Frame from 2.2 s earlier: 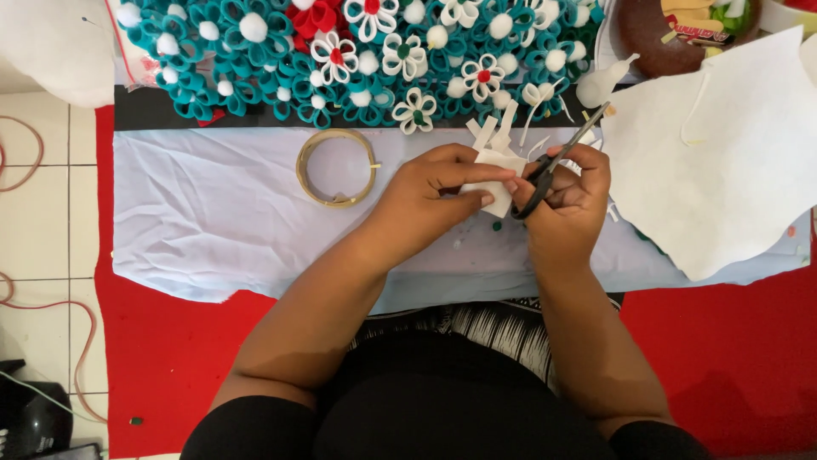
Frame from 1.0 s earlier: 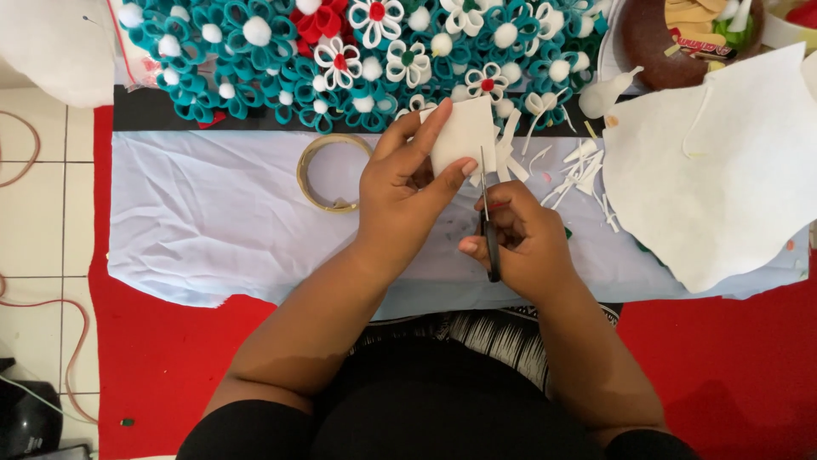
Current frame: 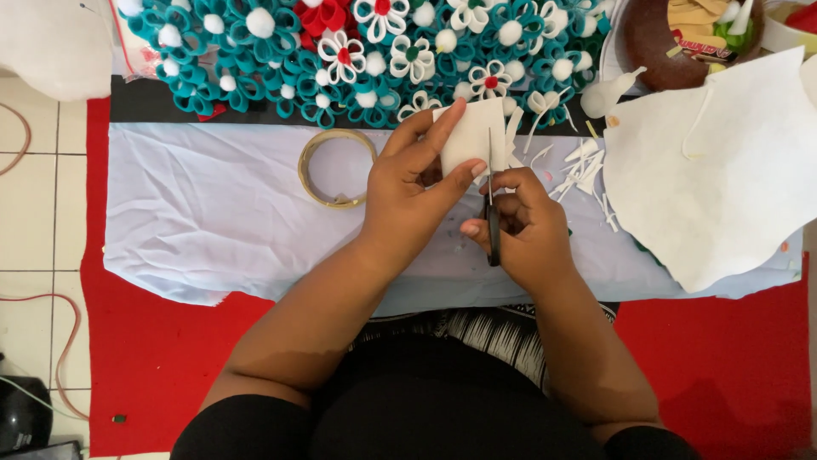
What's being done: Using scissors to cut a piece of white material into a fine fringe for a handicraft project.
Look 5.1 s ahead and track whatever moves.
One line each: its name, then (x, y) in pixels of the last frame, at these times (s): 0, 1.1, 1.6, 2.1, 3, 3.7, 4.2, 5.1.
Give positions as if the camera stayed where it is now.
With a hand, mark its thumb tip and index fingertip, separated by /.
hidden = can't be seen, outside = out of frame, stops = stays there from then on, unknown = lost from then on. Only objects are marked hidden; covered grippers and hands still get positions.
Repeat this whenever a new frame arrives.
black-handled scissors: (492, 201) (501, 192) (504, 191) (566, 176) (584, 180) (492, 218) (490, 214) (496, 204)
small white felt piece: (474, 138) (480, 153) (482, 156) (501, 181) (501, 185) (455, 133) (459, 137) (466, 143)
left hand: (473, 166)/(448, 104) (485, 176)/(474, 119) (488, 178)/(478, 121) (494, 199)/(500, 138) (494, 196)/(519, 178) (465, 161)/(444, 105) (471, 166)/(448, 109) (477, 170)/(457, 113)
right hand: (462, 218)/(486, 194) (473, 210)/(493, 185) (475, 208)/(496, 189) (510, 186)/(560, 164) (530, 175)/(581, 165) (459, 241)/(483, 214) (458, 234)/(481, 212) (462, 221)/(486, 204)

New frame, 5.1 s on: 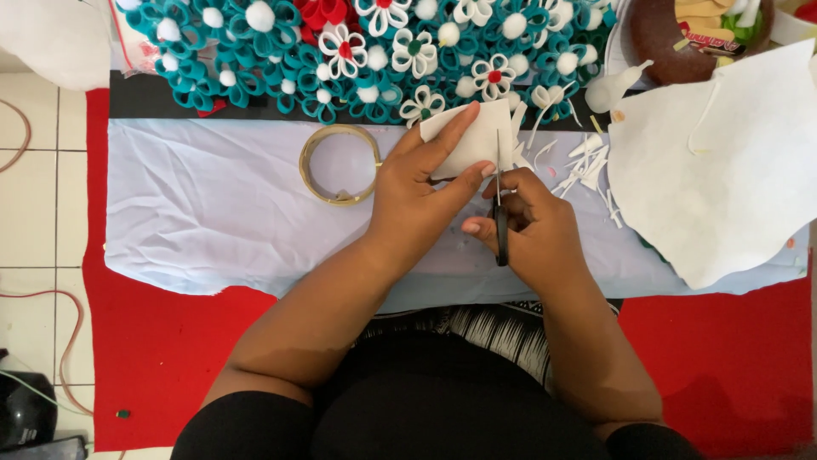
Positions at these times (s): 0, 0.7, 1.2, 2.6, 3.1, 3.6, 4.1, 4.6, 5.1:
black-handled scissors: (499, 201) (503, 196) (504, 193) (512, 186) (521, 193) (501, 215) (500, 209) (505, 199) (509, 190)
left hand: (481, 166)/(461, 108) (486, 173)/(468, 111) (480, 165)/(463, 105) (482, 172)/(468, 112) (478, 172)/(473, 113) (476, 167)/(459, 108) (477, 165)/(456, 104) (481, 173)/(467, 111) (491, 177)/(482, 113)
right hand: (464, 218)/(489, 201) (466, 210)/(491, 192) (470, 213)/(494, 194) (475, 203)/(501, 185) (487, 207)/(509, 195) (469, 231)/(492, 211) (469, 224)/(493, 212) (473, 214)/(494, 197) (471, 204)/(496, 187)

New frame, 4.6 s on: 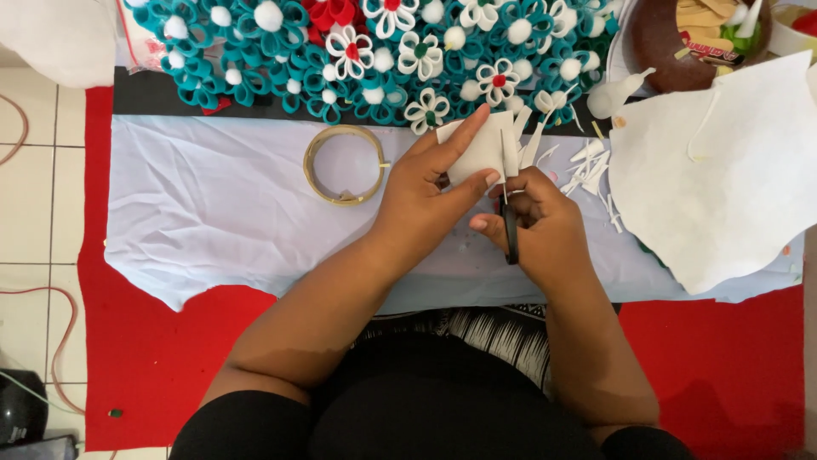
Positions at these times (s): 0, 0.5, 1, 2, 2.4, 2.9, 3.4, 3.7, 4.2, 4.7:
black-handled scissors: (507, 201) (510, 192) (514, 200) (502, 209) (507, 205) (509, 198) (510, 189) (510, 187) (519, 191) (526, 202)
small white felt piece: (477, 148) (480, 153) (472, 148) (478, 138) (484, 143) (484, 148) (487, 152) (485, 153) (494, 164) (496, 166)
left hand: (483, 174)/(471, 113) (494, 179)/(486, 115) (460, 163)/(470, 115) (479, 163)/(463, 108) (485, 169)/(472, 113) (487, 173)/(475, 116) (492, 179)/(483, 119) (491, 177)/(482, 118) (498, 187)/(498, 131) (498, 192)/(493, 131)
right hand: (474, 216)/(495, 198) (473, 205)/(497, 189) (477, 218)/(502, 198) (471, 222)/(499, 206) (469, 219)/(496, 197) (473, 213)/(500, 192) (477, 207)/(501, 192) (478, 209)/(505, 190) (488, 203)/(511, 186) (498, 215)/(506, 200)

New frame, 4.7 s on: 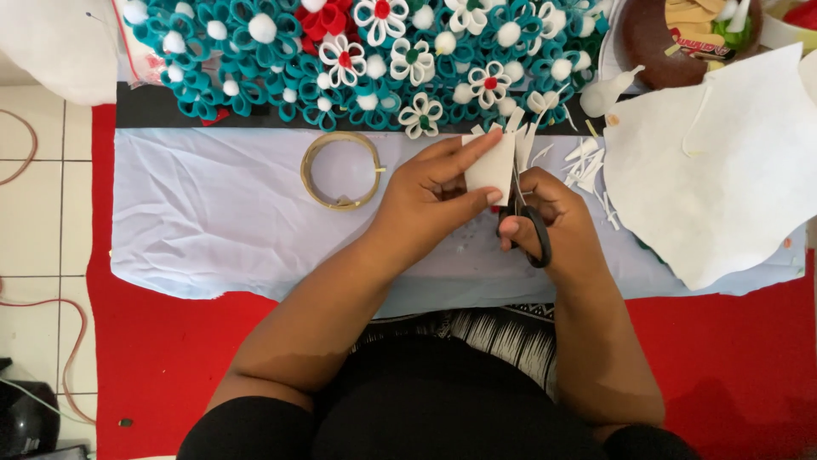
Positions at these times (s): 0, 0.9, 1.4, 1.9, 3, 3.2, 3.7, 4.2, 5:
black-handled scissors: (521, 203) (526, 201) (530, 197) (504, 217) (499, 217) (498, 214) (502, 206) (506, 196) (514, 195)
small white felt piece: (489, 169) (492, 174) (498, 177) (464, 143) (475, 146) (474, 146) (482, 153) (486, 157) (483, 161)
left hand: (493, 194)/(485, 135) (495, 197)/(494, 138) (496, 203)/(497, 147) (462, 163)/(448, 110) (476, 171)/(458, 116) (474, 171)/(459, 116) (482, 179)/(472, 122) (492, 185)/(482, 124) (480, 180)/(488, 126)
right hand: (493, 218)/(501, 202) (492, 216)/(507, 197) (499, 205)/(514, 193) (474, 233)/(496, 214) (468, 233)/(491, 217) (467, 232)/(490, 217) (474, 220)/(494, 208) (474, 211)/(500, 190) (482, 214)/(506, 196)

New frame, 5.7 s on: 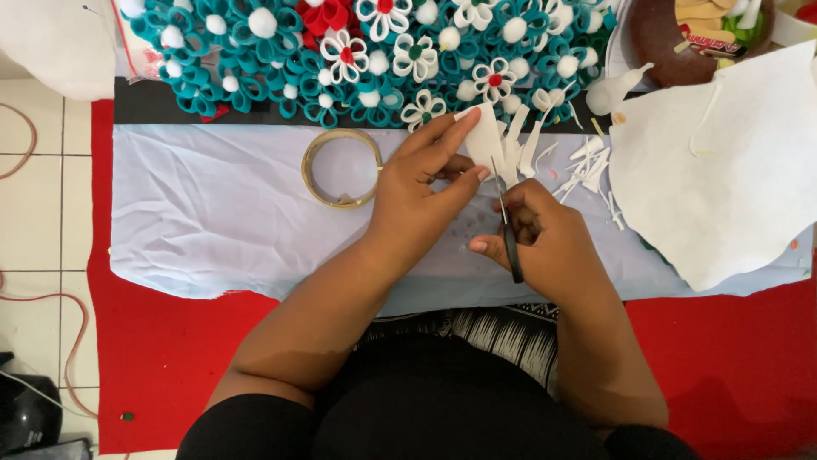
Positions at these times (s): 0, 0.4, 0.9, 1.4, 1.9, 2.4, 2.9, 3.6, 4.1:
black-handled scissors: (504, 221) (504, 217) (502, 210) (503, 201) (504, 194) (506, 190) (505, 190) (503, 189) (516, 198)
left hand: (479, 169)/(470, 110) (482, 174)/(475, 114) (479, 171)/(471, 110) (483, 175)/(476, 110) (491, 179)/(486, 113) (494, 183)/(493, 116) (491, 184)/(491, 120) (487, 184)/(491, 121) (464, 169)/(473, 113)
right hand: (475, 237)/(500, 213) (472, 233)/(497, 212) (473, 231)/(497, 212) (473, 220)/(498, 203) (475, 213)/(501, 192) (471, 211)/(497, 188) (476, 211)/(499, 191) (474, 212)/(499, 195) (481, 214)/(502, 200)

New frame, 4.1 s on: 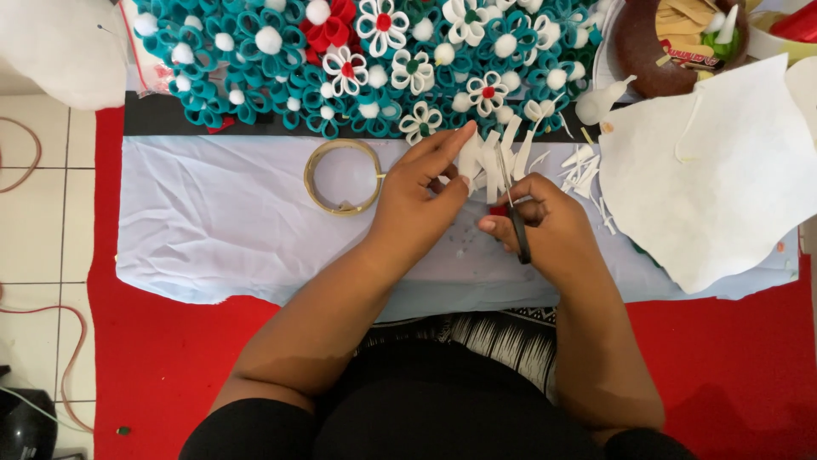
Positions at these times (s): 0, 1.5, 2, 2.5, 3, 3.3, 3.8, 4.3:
black-handled scissors: (512, 206) (540, 210) (539, 200) (506, 224) (494, 221) stops
small white felt piece: (468, 158) (493, 190) (489, 173) (471, 155) (476, 153) (476, 154) (474, 153) (471, 149)
left hand: (461, 178)/(469, 125) (488, 209)/(506, 153) (479, 183)/(483, 135) (468, 164)/(468, 126) (477, 179)/(473, 132) (477, 181)/(472, 128) (474, 179)/(466, 121) (472, 178)/(464, 118)
right hand: (478, 221)/(498, 207) (504, 203)/(527, 184) (489, 201)/(524, 170) (478, 243)/(492, 226) (465, 235)/(481, 227) (465, 233)/(481, 226) (470, 236)/(486, 228) (470, 245)/(488, 236)

